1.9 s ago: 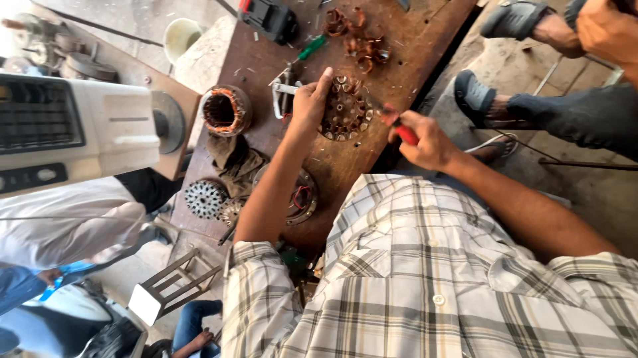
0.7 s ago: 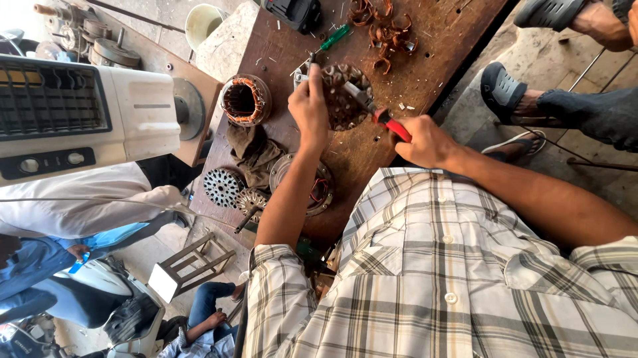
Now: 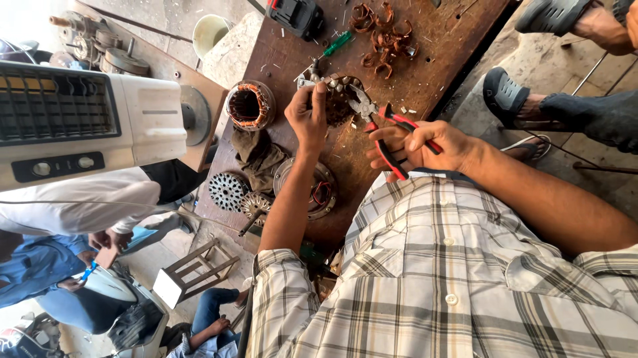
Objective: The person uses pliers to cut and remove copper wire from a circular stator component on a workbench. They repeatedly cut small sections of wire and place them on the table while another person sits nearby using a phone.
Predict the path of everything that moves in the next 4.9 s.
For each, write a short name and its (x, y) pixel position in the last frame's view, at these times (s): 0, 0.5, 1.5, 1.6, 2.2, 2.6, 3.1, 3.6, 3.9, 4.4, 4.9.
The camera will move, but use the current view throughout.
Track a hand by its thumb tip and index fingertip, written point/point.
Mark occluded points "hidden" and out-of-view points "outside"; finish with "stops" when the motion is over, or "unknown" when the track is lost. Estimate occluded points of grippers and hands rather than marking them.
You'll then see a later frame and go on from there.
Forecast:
red-handled pliers: (384, 126) (380, 121) (390, 100) (390, 99) (394, 105) (403, 94) (394, 104) (400, 110) (411, 105) (432, 75) (426, 103)
round slotted stator with shaft and copper remnants: (337, 99) (340, 98) (340, 98) (340, 97) (342, 98) (341, 102) (339, 92) (343, 91) (340, 95) (368, 99) (375, 96)
left hand: (321, 85)/(322, 91) (314, 82)/(323, 99) (318, 81)/(327, 97) (318, 82)/(328, 97) (317, 81)/(327, 101) (308, 80)/(318, 103) (317, 81)/(326, 95) (313, 77)/(325, 92) (302, 87)/(318, 86) (346, 106)/(352, 100) (375, 72)/(365, 92)
right hand: (412, 147)/(373, 138) (398, 150)/(394, 148) (409, 130)/(400, 102) (409, 129)/(401, 101) (412, 126)/(406, 115) (417, 124)/(403, 108) (409, 141)/(400, 109) (417, 130)/(409, 118) (428, 132)/(421, 129) (451, 108)/(444, 80) (445, 128)/(437, 105)

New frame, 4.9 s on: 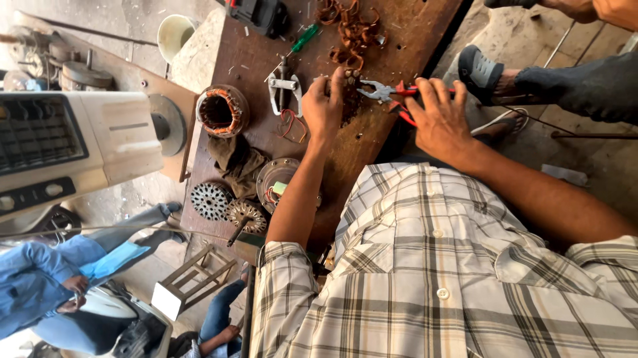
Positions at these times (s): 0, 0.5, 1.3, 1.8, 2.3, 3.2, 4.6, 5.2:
red-handled pliers: (397, 97) (399, 102) (375, 92) (378, 102) (387, 75) (373, 98) (375, 108) (382, 85)
round slotted stator with shaft and copper remnants: (345, 95) (340, 100) (320, 93) (324, 91) (318, 95) (318, 92) (319, 88) (309, 95)
left hand: (342, 72)/(334, 92) (322, 66)/(325, 92) (300, 72)/(309, 88) (312, 81)/(317, 89) (286, 80)/(303, 102) (307, 85)/(309, 87) (306, 82)/(312, 89) (281, 90)/(298, 104)
right hand: (418, 121)/(408, 98) (418, 120)/(408, 110) (395, 127)/(381, 95) (400, 122)/(393, 111) (399, 117)/(386, 91) (398, 126)/(387, 104) (395, 131)/(390, 120) (397, 121)/(390, 96)

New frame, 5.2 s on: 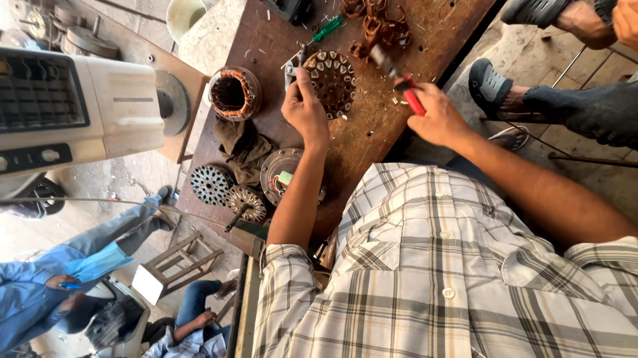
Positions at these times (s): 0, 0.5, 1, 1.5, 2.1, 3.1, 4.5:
red-handled pliers: (402, 84) (379, 108) (388, 107) (382, 108) (373, 95) (407, 111) (423, 102)
round slotted stator with shaft and copper remnants: (328, 85) (333, 78) (338, 76) (333, 72) (305, 77) (365, 104) (353, 73)
left hand: (301, 76)/(315, 92) (326, 76)/(324, 78) (326, 81)/(326, 81) (318, 79)/(321, 86) (273, 71)/(291, 62) (359, 91)/(353, 88) (321, 54)/(335, 65)
right hand: (412, 121)/(408, 95) (396, 140)/(389, 108) (402, 137)/(397, 118) (391, 133)/(382, 115) (393, 122)/(387, 120) (413, 138)/(413, 112) (433, 128)/(424, 114)

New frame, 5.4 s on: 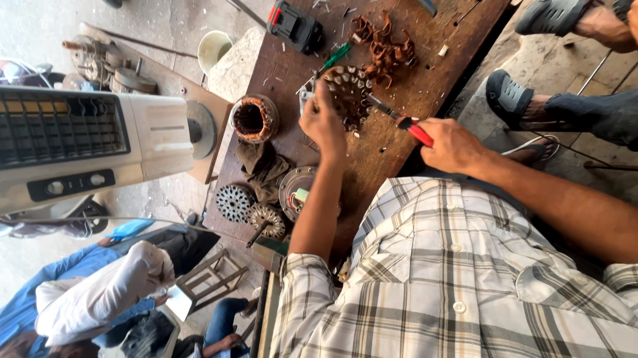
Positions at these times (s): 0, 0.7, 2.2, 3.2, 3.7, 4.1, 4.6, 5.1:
red-handled pliers: (404, 122) (391, 120) (385, 126) (389, 105) (393, 116) (406, 111) (388, 116) (382, 130)
round slotted stator with shaft and copper remnants: (345, 96) (338, 87) (347, 88) (318, 71) (340, 83) (322, 83) (327, 79) (343, 80)
left hand: (318, 80)/(334, 101) (326, 87)/(327, 100) (350, 92)/(341, 102) (295, 74)/(307, 87) (343, 84)/(331, 92) (290, 79)/(311, 93) (306, 78)/(314, 81) (334, 79)/(330, 94)
right hand: (425, 142)/(423, 138) (409, 154)/(407, 144) (408, 158)/(387, 147) (402, 146)/(390, 132) (412, 149)/(390, 132) (419, 141)/(417, 144) (409, 154)/(381, 134) (413, 154)/(375, 143)

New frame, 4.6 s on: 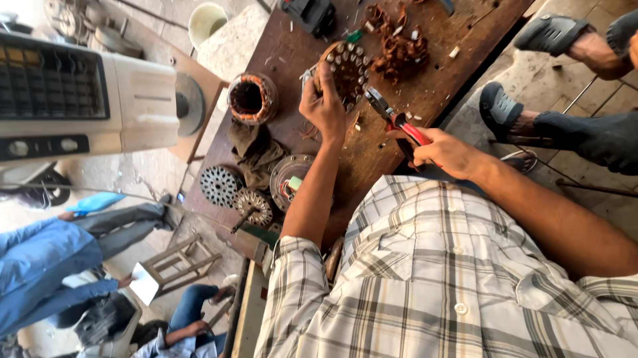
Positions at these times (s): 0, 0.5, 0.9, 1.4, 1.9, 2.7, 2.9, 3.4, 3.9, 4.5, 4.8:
red-handled pliers: (396, 120) (390, 133) (392, 129) (403, 131) (420, 111) (458, 56) stops
round slotted stator with shaft and copper remnants: (344, 76) (360, 78) (361, 74) (335, 74) (329, 94) (381, 133) (383, 144) (369, 119) (386, 121) (394, 117) (393, 116)
pile of cut copper wire coils: (398, 44) (398, 44) (398, 44) (398, 44) (398, 44) (398, 44) (393, 48) (387, 7) (391, 22) stops
left hand: (324, 72)/(329, 76) (351, 76)/(344, 91) (348, 73)/(345, 86) (297, 66)/(319, 88) (292, 91)/(311, 94) (376, 135)/(370, 136) (376, 130)/(372, 121) (369, 121)/(363, 118) (382, 116)/(373, 111) (383, 109)/(387, 96) (383, 109)/(388, 100)
right hand: (415, 160)/(388, 138) (421, 161)/(383, 146) (416, 164)/(406, 161) (418, 159)/(416, 157) (434, 144)/(427, 124) (393, 102)/(410, 56) (360, 102)/(349, 70) (363, 52)/(355, 33) (405, 76)/(404, 61) (399, 114)/(402, 107) (396, 116)/(397, 103)

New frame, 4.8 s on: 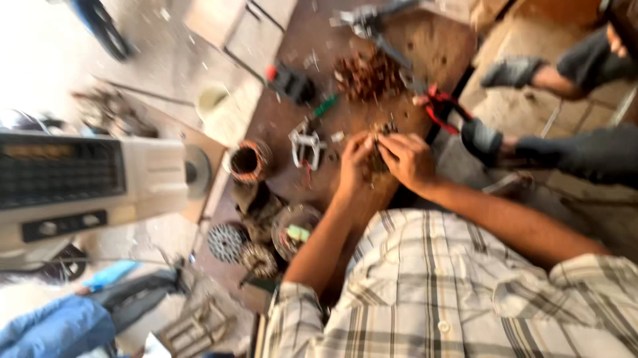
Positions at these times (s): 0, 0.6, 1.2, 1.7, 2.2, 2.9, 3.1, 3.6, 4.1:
round slotted stator with shaft and copper remnants: (380, 147) (375, 147) (380, 148) (383, 144) (380, 146) (382, 142) (382, 144) (379, 144) (357, 152)
left hand: (370, 141)/(374, 133) (361, 131)/(364, 136) (361, 130)/(367, 136) (363, 138)/(368, 129) (363, 138)/(367, 134) (370, 127)/(376, 118) (365, 136)/(370, 129) (362, 132)/(354, 118) (338, 133)/(346, 127)
right hand: (382, 146)/(381, 135) (375, 145)/(376, 137) (379, 144)/(380, 135) (378, 144)/(379, 138) (380, 139)/(386, 135) (382, 129)/(382, 124) (380, 137)/(379, 131) (377, 138)/(380, 131) (355, 134)/(361, 128)

